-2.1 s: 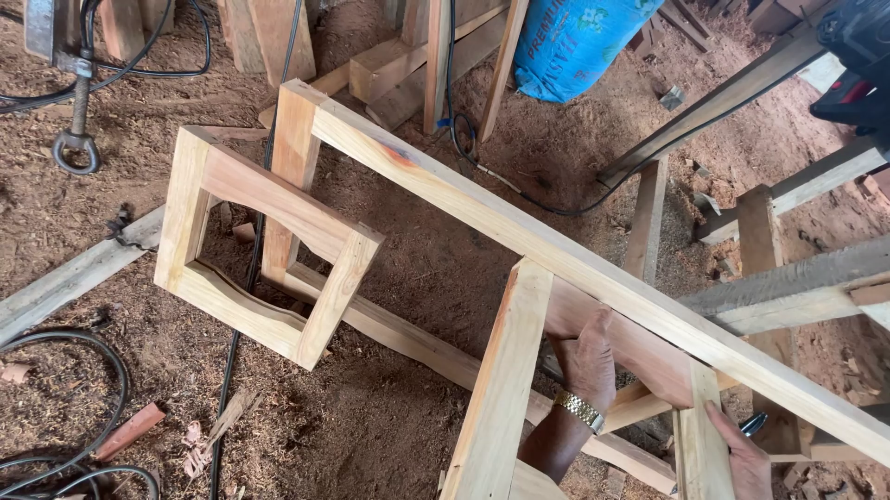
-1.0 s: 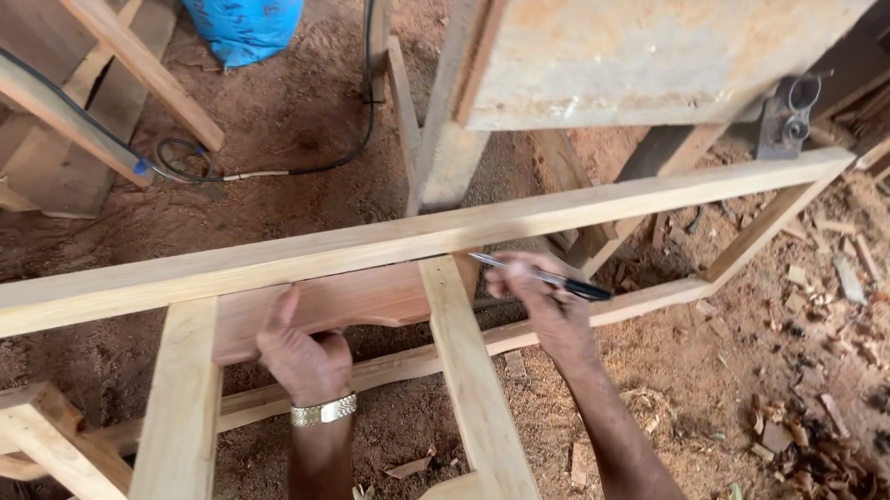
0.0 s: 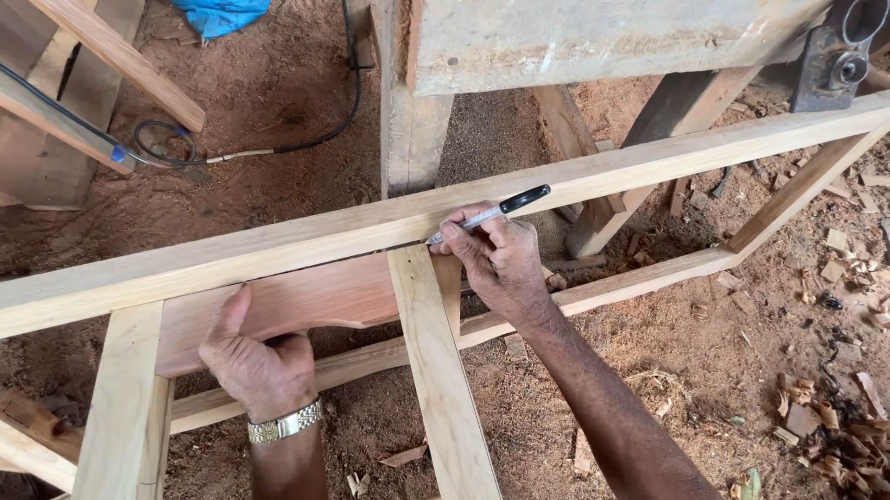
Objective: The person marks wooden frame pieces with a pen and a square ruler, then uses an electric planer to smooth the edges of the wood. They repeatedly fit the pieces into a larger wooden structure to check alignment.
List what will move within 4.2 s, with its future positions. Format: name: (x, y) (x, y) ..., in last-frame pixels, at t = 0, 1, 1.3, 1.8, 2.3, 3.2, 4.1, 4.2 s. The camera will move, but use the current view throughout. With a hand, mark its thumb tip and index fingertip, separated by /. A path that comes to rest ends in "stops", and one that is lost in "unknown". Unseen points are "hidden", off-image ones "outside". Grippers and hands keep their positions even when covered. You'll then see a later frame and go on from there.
small wooden door frame with curved rails: (285, 428) (288, 426) (289, 426) (290, 429) (322, 411) (430, 315) (372, 404) (379, 440)
ballpoint pen with black cap: (489, 214) (483, 210) (484, 209) (487, 211) (533, 237) (574, 216) (461, 291) (489, 311)
left hand: (246, 296)/(236, 300) (244, 296)/(236, 299) (242, 295)/(233, 298) (242, 297)/(237, 300) (279, 306)/(279, 282) (244, 289)/(256, 292) (308, 283)/(303, 260) (280, 318)/(279, 278)
right hand: (448, 233)/(449, 225) (444, 232)/(445, 224) (444, 231)/(444, 225) (447, 234)/(447, 229) (531, 239)/(500, 239) (577, 273)/(550, 235) (444, 335)/(448, 331) (458, 359)/(469, 353)

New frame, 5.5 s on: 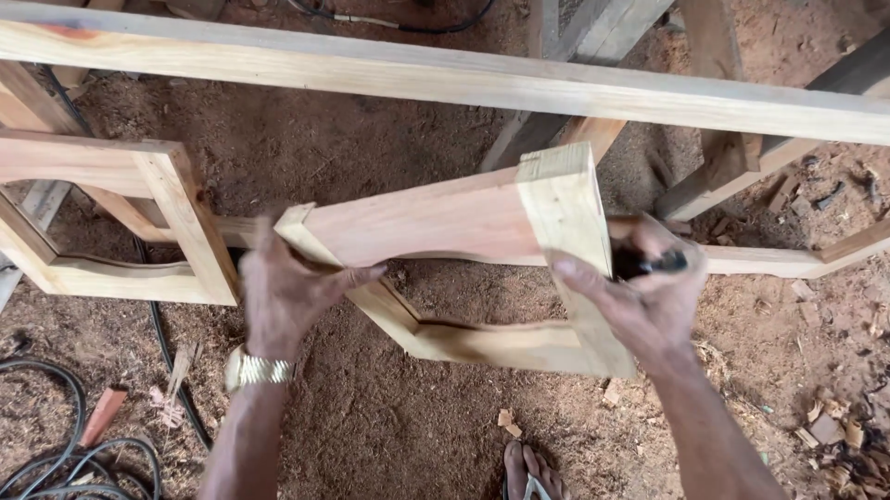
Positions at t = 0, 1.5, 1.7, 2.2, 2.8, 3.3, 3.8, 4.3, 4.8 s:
small wooden door frame with curved rails: (466, 278) (421, 351) (418, 353) (442, 361) (439, 347) (454, 360) (417, 351) (418, 339) (420, 339)
ballpoint pen with black cap: (659, 264) (562, 337) (543, 337) (544, 296) (544, 276) (552, 281) (538, 278) (531, 272) (532, 271)
left hand: (378, 268)/(303, 200) (354, 350)/(320, 317) (354, 347)/(325, 335) (346, 320)/(362, 311) (326, 298)/(360, 286) (419, 297)/(428, 298) (396, 248)/(402, 251) stops
right hand: (577, 265)/(592, 243) (515, 326)/(541, 280) (495, 337)/(519, 295) (524, 299)/(526, 302) (521, 284)/(524, 289) (526, 291)/(537, 280) (513, 286)/(513, 275) (507, 279)/(512, 263) (508, 281)/(515, 263)

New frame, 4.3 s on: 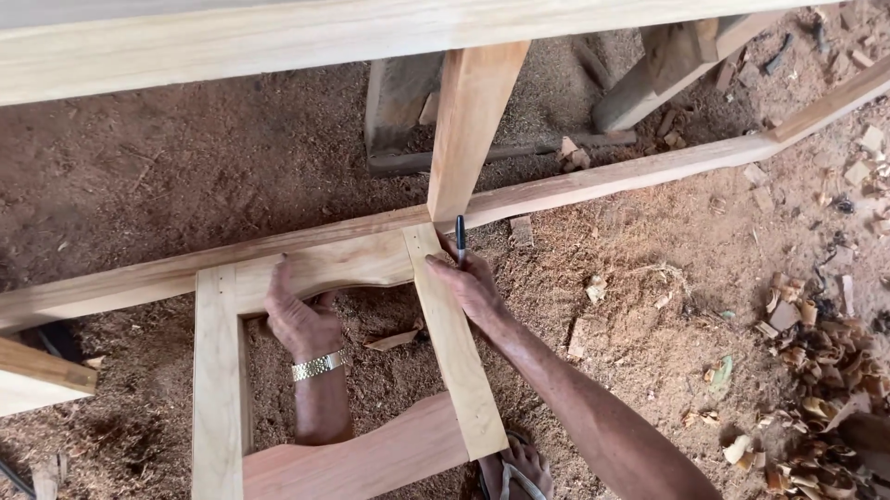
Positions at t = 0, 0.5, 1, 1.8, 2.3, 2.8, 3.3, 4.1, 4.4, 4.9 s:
small wooden door frame with curved rails: (341, 372) (344, 369) (359, 367) (401, 344) (387, 348) (378, 349) (366, 363) (352, 357) (375, 345) (387, 350)
ballpoint pen with black cap: (460, 246) (462, 243) (462, 242) (481, 239) (247, 249) (240, 250) (234, 256) (230, 254) (231, 250) (251, 251)
left hand: (286, 263)/(283, 270) (285, 266)/(286, 264) (287, 271)/(306, 285) (326, 260)/(335, 253) (313, 264)/(349, 263) (305, 273)/(333, 261) (290, 277)/(314, 265) (280, 274)/(295, 269) (298, 264)/(319, 257) (323, 258)/(355, 258)
right hand: (433, 265)/(436, 238) (435, 266)/(440, 235) (439, 268)/(438, 247) (457, 255)/(464, 232) (226, 237)/(230, 272) (211, 263)/(219, 263) (201, 272)/(209, 271) (206, 263)/(204, 266) (212, 260)/(207, 262) (215, 245)/(226, 246)

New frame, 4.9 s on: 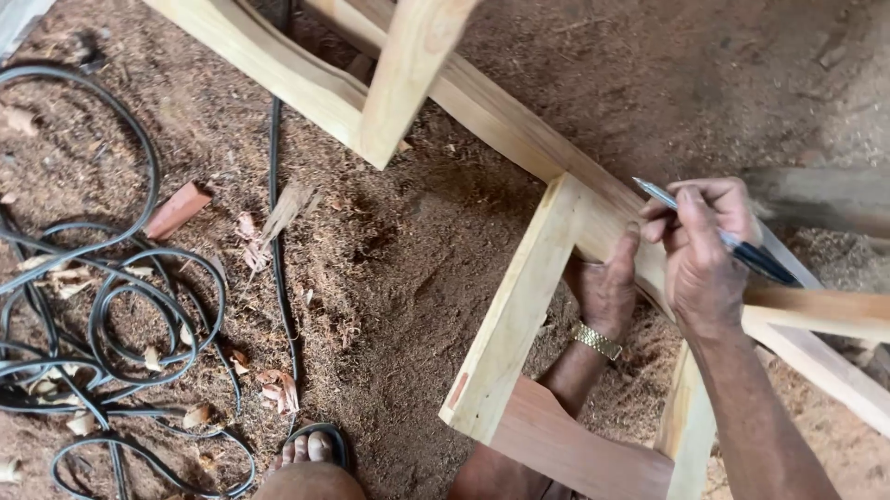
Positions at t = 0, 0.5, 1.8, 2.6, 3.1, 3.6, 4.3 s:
ballpoint pen with black cap: (716, 232) (811, 322) (648, 195) stops
left hand: (629, 236)/(632, 252) (625, 235)/(623, 250) (616, 239)/(595, 229) (623, 241)/(589, 229) (623, 241)/(586, 226) (626, 240)/(592, 227) (616, 244)/(616, 245)
right hand: (686, 192)/(684, 199) (801, 273)/(771, 278) (603, 182)/(604, 181) stops

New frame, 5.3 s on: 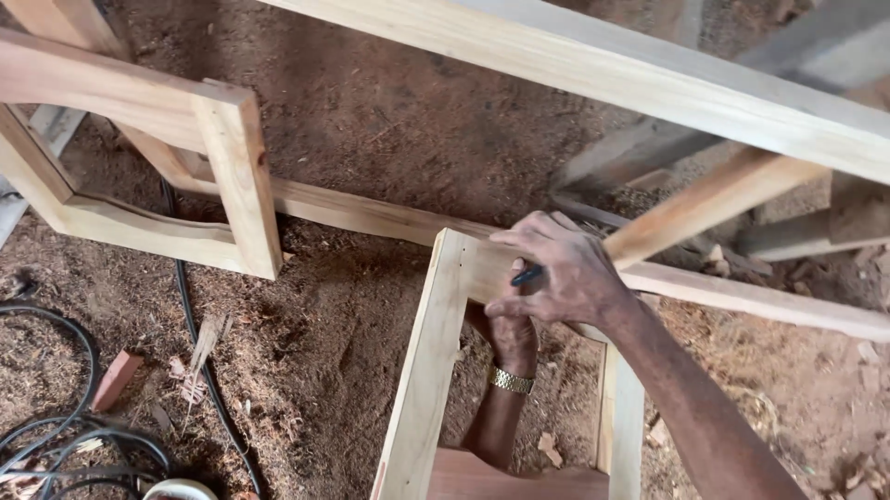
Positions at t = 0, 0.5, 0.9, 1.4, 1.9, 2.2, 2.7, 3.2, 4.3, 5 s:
small wooden door frame with curved rails: (521, 392) (529, 410) (521, 403) (541, 296) (468, 346) (411, 364) (417, 347) (426, 360) (529, 237) (547, 192)
ballpoint pen with black cap: (527, 275) (612, 327) (661, 338) (691, 338) (637, 368) (584, 422) (561, 426) (568, 444) (615, 373) (642, 376)
left hand: (511, 291)/(519, 266) (560, 304)/(553, 282) (484, 306)/(499, 281) (464, 325)/(427, 259) (445, 307)/(397, 257) (414, 302)/(404, 230) (441, 282)/(454, 219) (470, 304)/(449, 228) (564, 195)/(588, 165) (549, 154)/(621, 114)
right hand: (498, 315)/(497, 239) (581, 370)/(588, 277) (609, 360)/(632, 308) (620, 325)/(657, 300) (603, 363)/(608, 386) (530, 449)/(515, 393) (510, 445)/(525, 447) (521, 462)/(521, 455) (574, 364)/(582, 353) (605, 364)/(600, 354)

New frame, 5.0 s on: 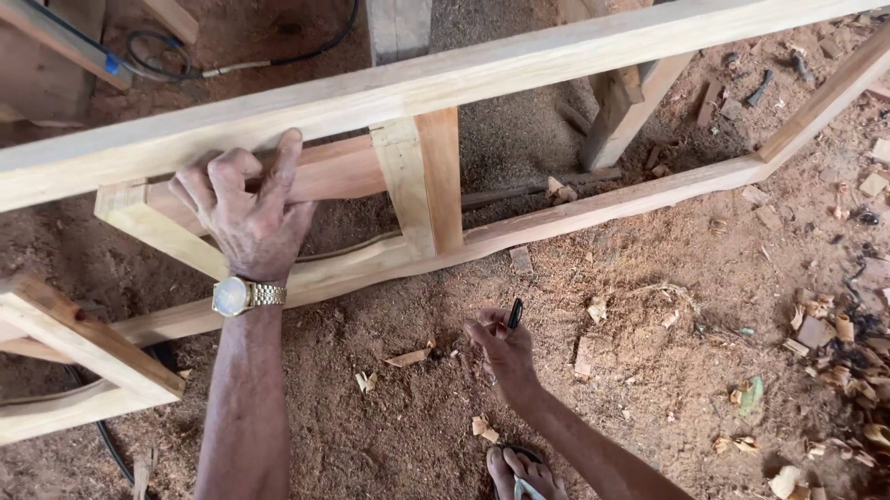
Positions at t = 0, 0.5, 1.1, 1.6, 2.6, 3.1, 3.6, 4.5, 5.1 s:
small wooden door frame with curved rails: (299, 222) (304, 213) (298, 216) (299, 210) (294, 215) (302, 219) (322, 213) (325, 210) (301, 211)
ballpoint pen with black cap: (513, 319) (496, 285) (494, 204) (473, 155) (475, 161) (462, 169) (472, 162) (474, 158) (527, 210)
left hand: (299, 190)/(292, 144) (313, 217)/(249, 154) (254, 258)/(233, 247) (275, 255)/(235, 254) (269, 262)/(228, 263) (218, 253)/(160, 223) (231, 230)/(210, 220) (241, 230)/(218, 225) (285, 243)/(214, 238)
right hand: (472, 326)/(475, 318) (453, 288)/(469, 274) (460, 211)/(463, 197) (434, 197)/(463, 141) (432, 207)/(471, 141) (412, 222)/(489, 149) (403, 199)/(483, 148) (411, 201)/(503, 146) (495, 197)/(503, 194)

